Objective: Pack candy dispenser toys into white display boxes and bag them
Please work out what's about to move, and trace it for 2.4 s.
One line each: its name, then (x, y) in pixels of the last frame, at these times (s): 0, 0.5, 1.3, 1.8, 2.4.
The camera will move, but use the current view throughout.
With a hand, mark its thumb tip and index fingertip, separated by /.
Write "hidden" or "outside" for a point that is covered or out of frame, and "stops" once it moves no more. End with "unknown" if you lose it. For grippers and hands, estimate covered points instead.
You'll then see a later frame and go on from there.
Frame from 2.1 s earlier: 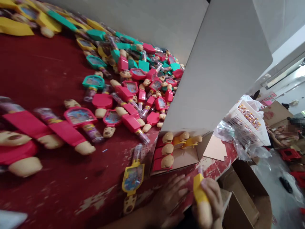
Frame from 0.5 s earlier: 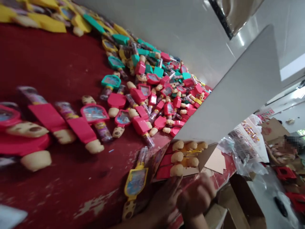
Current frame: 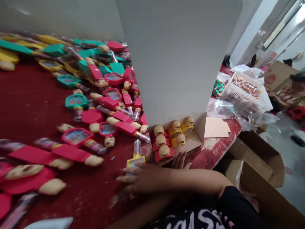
yellow candy dispenser toy: (135, 164) (217, 153) (197, 132) (199, 133) (195, 153)
right hand: (128, 191)/(123, 190) (240, 145)/(231, 143) (191, 128)/(193, 132) (195, 127)/(196, 131) (200, 153)/(201, 155)

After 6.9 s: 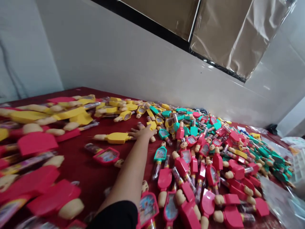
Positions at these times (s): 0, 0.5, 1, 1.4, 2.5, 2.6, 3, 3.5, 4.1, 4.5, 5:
yellow candy dispenser toy: (152, 126) (149, 141) (155, 156) (159, 209) hidden hidden hidden outside outside outside outside
yellow candy dispenser toy: hidden hidden (141, 158) outside outside outside outside outside outside outside hidden
yellow candy dispenser toy: (117, 137) (117, 137) (119, 158) (112, 199) outside outside outside outside outside outside hidden
left hand: (156, 129)/(148, 125) (152, 148)/(145, 139) (158, 162)/(148, 155) outside/(140, 214) unknown

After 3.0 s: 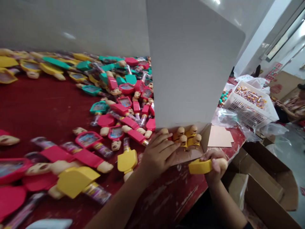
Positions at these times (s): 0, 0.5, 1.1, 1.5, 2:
yellow candy dispenser toy: (202, 167) (187, 160) (184, 154) stops
yellow candy dispenser toy: (127, 160) (127, 160) (127, 160) (124, 163) (122, 179)
left hand: (175, 148)/(181, 145) (171, 150)/(173, 155) (168, 152)/(172, 149) (123, 177)/(123, 168) (119, 179)/(109, 173)
right hand: (210, 159)/(209, 162) (182, 155)/(185, 160) (177, 156)/(181, 150) (180, 182)/(181, 177) (175, 197)/(175, 192)

